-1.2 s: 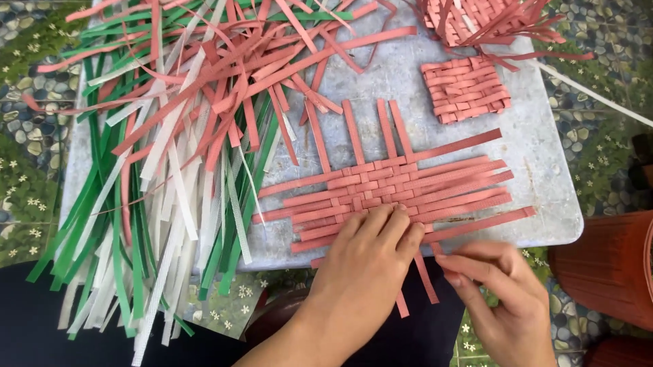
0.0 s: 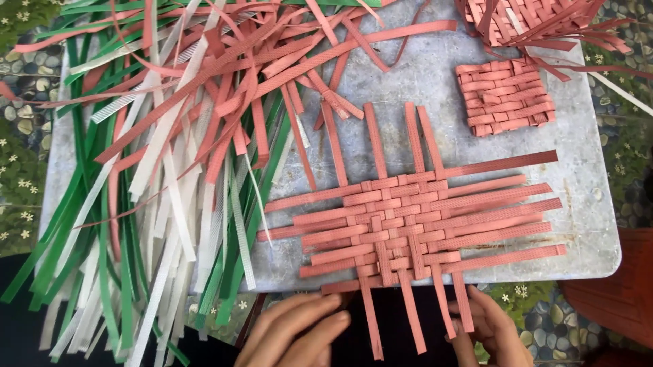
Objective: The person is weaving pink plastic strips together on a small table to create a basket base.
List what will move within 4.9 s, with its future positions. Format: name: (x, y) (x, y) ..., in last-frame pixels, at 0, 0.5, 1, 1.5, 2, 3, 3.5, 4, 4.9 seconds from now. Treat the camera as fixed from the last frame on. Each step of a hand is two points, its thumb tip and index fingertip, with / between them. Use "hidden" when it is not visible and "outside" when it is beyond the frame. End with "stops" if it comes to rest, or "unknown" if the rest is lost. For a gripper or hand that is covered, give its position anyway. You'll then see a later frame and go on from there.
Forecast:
pink woven base with loose strip ends: (396, 226) (396, 226) (396, 226) (396, 226) (428, 203) (413, 194) stops
left hand: (315, 330)/(351, 313) outside/(335, 347) (307, 334)/(318, 336) (277, 361)/outside (366, 317)/(375, 295) (383, 327)/(379, 269) (384, 321)/(401, 242) (404, 307)/(402, 246) (402, 248)/(371, 230)
right hand: (454, 323)/(472, 287) (449, 328)/(452, 305) (482, 295)/(442, 295) (446, 300)/(420, 304) (484, 282)/(451, 280) (429, 303)/(419, 249) (438, 280)/(416, 255) (433, 246)/(452, 257) (426, 295)/(416, 257)

